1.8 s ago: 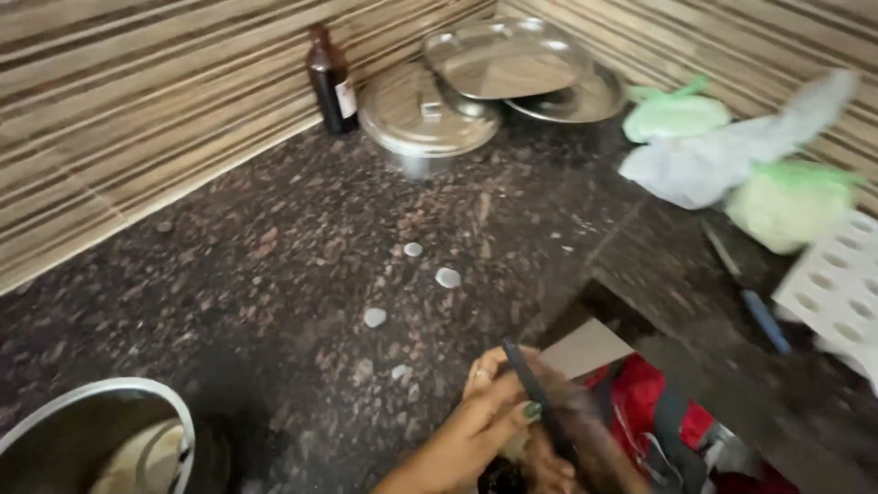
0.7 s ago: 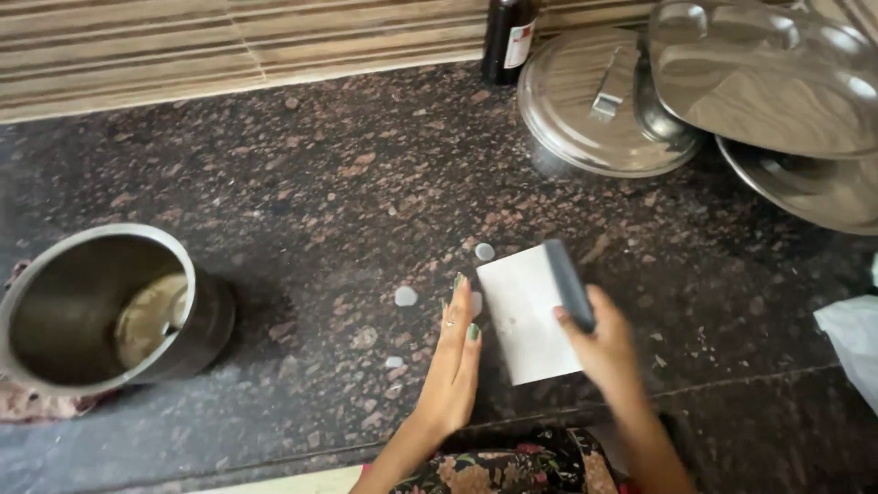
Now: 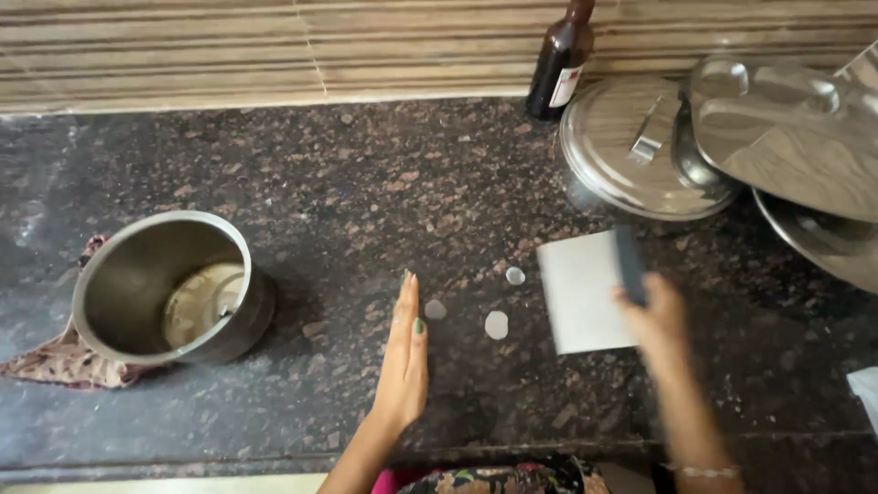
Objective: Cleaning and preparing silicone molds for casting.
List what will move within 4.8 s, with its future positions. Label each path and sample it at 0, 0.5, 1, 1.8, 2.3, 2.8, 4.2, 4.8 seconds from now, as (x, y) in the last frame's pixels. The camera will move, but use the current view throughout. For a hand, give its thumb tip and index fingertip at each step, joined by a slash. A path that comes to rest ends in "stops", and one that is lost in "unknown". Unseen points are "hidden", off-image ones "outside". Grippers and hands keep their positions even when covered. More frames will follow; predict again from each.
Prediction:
steel bench scraper with dark handle: (590, 291) (498, 317) (491, 316) (501, 304) (470, 322) (457, 340) (426, 310) (483, 233)
white wax pieces: (492, 316) (447, 328) (445, 335) (436, 342) (430, 351) (426, 355) (421, 343) (436, 346)
left hand: (422, 325)/(413, 280) (396, 325)/(398, 285) (381, 328)/(386, 288) unknown
right hand: (610, 292)/(623, 284) (540, 304)/(551, 290) (515, 306)/(530, 287) (509, 301)/(518, 288) (496, 313)/(506, 299) (477, 329)/(492, 316) (454, 328)/(460, 301) (500, 226)/(518, 213)

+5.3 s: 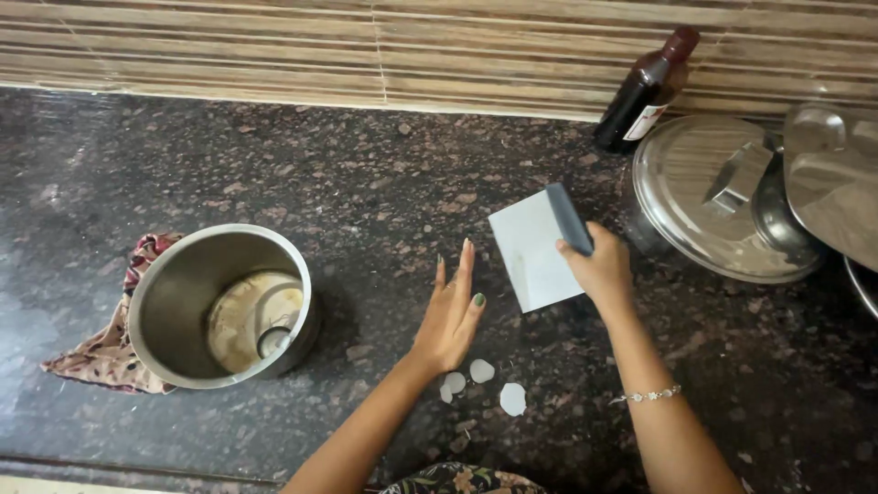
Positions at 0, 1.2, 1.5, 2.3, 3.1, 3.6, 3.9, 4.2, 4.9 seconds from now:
steel bench scraper with dark handle: (540, 248) (581, 374) (576, 363) stops
white wax pieces: (481, 383) (481, 383) (481, 383) (524, 400) (531, 404) (447, 420) (354, 406) (386, 395) (509, 432)
left hand: (477, 293)/(456, 243) (457, 416)/(465, 361) (440, 405)/(463, 370) (449, 417)/(453, 395) (453, 412)/(445, 401) (441, 408)/(453, 409) (326, 372)/(339, 389) (351, 355)/(363, 361) (462, 395)/(518, 401)
right hand: (549, 246)/(565, 236) (606, 370)/(629, 346) (515, 425)/(487, 352) (543, 427)/(514, 397) (534, 422)/(536, 406) (525, 406)/(534, 399) (533, 419)/(548, 410) (522, 425)/(528, 419) (519, 400)/(503, 411)

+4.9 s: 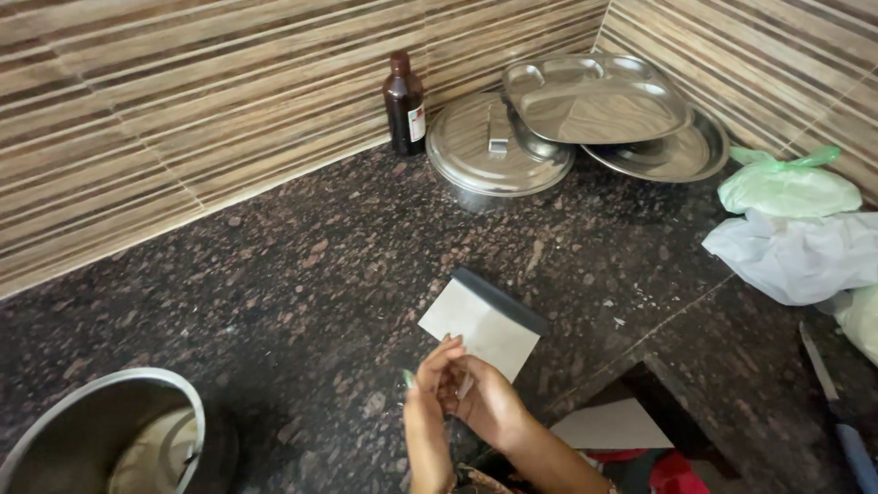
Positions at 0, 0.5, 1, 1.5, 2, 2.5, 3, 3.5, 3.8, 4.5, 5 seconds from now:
white wax pieces: (462, 386) (453, 423) outside outside outside outside hidden hidden hidden hidden hidden
left hand: (406, 377)/(451, 355) (404, 440)/(435, 378) outside/(466, 466) outside outside outside outside outside outside outside outside
right hand: (456, 359)/(450, 375) (452, 392)/(444, 402) (520, 477)/outside outside outside outside unknown

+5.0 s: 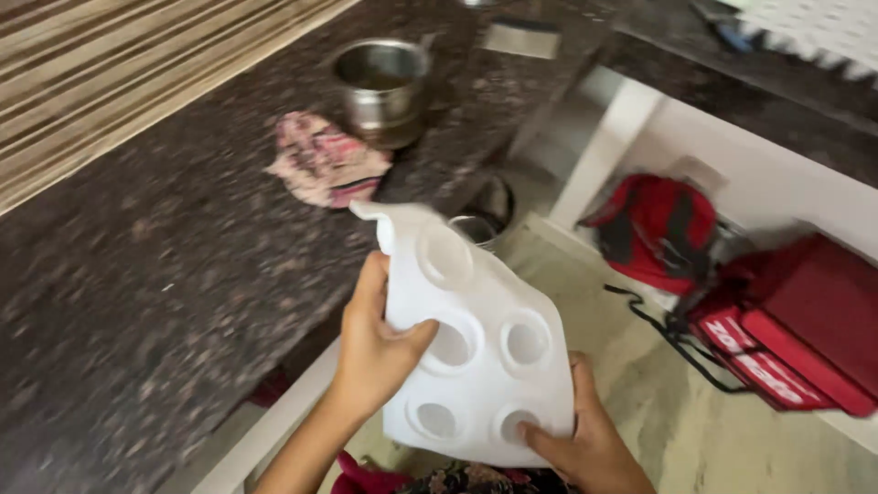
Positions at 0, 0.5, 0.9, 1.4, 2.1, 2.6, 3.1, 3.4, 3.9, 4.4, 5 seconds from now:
steel bench scraper with dark handle: (523, 37) (523, 37) (523, 37) (523, 37) (523, 37) (523, 37) (523, 37) (531, 32) outside (490, 84) (319, 305)
white eight-cavity silicone mold: (473, 343) (647, 212) (629, 150) (530, 13) (501, 41) (495, 42) (501, 40) (501, 31) (492, 30) stops
left hand: (431, 319)/(418, 266) (639, 155)/(637, 119) (618, 83)/(609, 57) (519, 6)/outside (483, 44)/(457, 53) (434, 7)/(426, 15) (471, 39)/(453, 50) (488, 46)/(480, 63) (505, 64)/(488, 70) (510, 112)/(485, 105) (297, 316)/(298, 317)
right hand: (522, 420)/(537, 354) (679, 286)/(658, 265) (655, 240)/(658, 221) (587, 55)/(578, 48) outside/(516, 2) outside (522, 2)/outside (540, 29)/(543, 16) outside (527, 11)/(504, 16) (482, 80)/(468, 94)

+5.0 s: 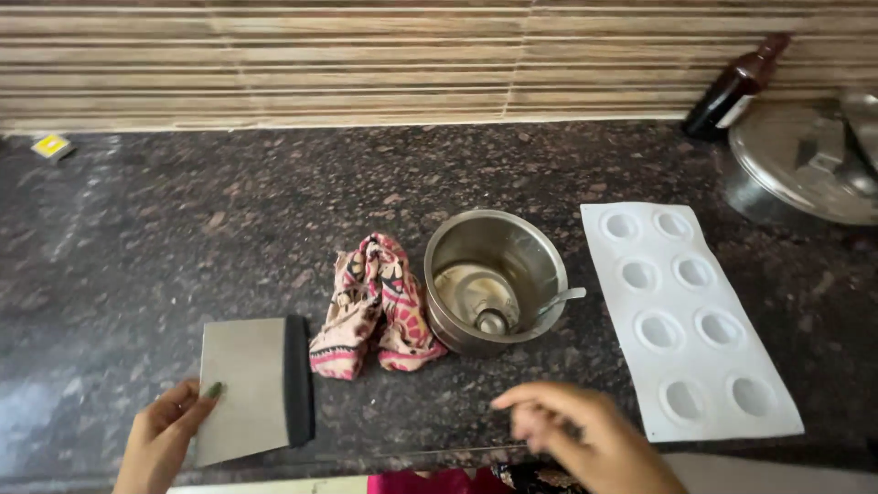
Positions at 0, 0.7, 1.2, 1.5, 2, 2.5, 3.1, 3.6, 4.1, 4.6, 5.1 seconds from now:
steel bench scraper with dark handle: (255, 388) (288, 350) stops
pink patterned cloth: (373, 310) (392, 301) (464, 303) (469, 303) (474, 286) (461, 299) (455, 308) (452, 314) (439, 331) (399, 356) hidden
steel pot: (494, 280) (494, 280) (523, 304) (530, 321) (528, 317) (514, 314) (512, 314) (510, 315) (522, 309) (467, 315) hidden
small steel ladle: (528, 310) (535, 306) (531, 363) (555, 340) (552, 331) (530, 342) (531, 313) (523, 350) (519, 382) (525, 380) (547, 380)
left hand: (208, 397)/(216, 394) (354, 298)/(358, 294) (454, 290)/(446, 274) (459, 305)/(451, 293) (481, 310)/(473, 281) (447, 305)/(436, 295) (440, 308)/(431, 287) (442, 333)/(425, 310) (460, 372)/(439, 344) (407, 373)/(393, 349) unknown
right hand: (519, 434)/(498, 420) (569, 291)/(573, 285) (558, 391)/(552, 371) (595, 391)/(593, 372) (595, 376)/(597, 359) (581, 383)/(580, 367) (578, 364)/(568, 344) (577, 403)/(569, 392) (548, 410)/(536, 392) (589, 405)/(586, 386) outside

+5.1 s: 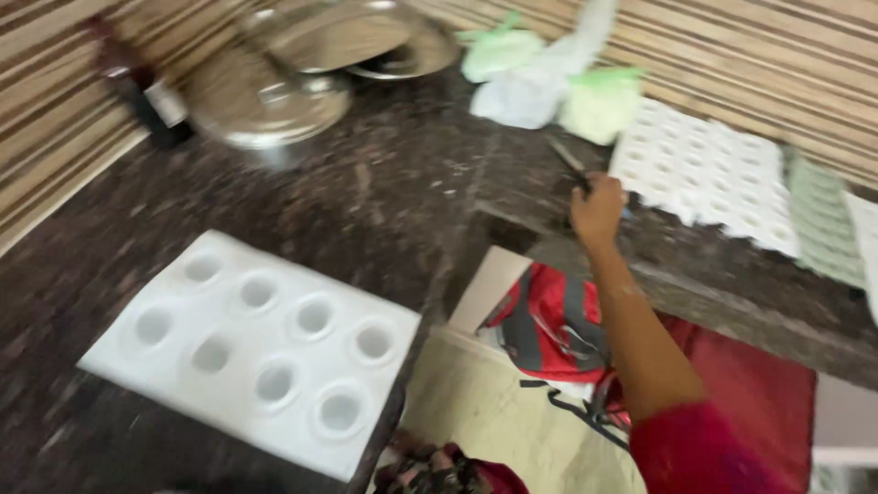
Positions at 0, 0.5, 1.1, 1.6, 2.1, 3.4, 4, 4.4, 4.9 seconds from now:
blue-handled knife: (582, 174) (465, 274) outside outside outside outside outside outside (203, 489)
right hand: (576, 188)/(588, 180) (500, 247)/(500, 229) outside/(220, 461) outside outside/(182, 482) outside/(217, 484) outside/(195, 493) outside outside/(234, 464)

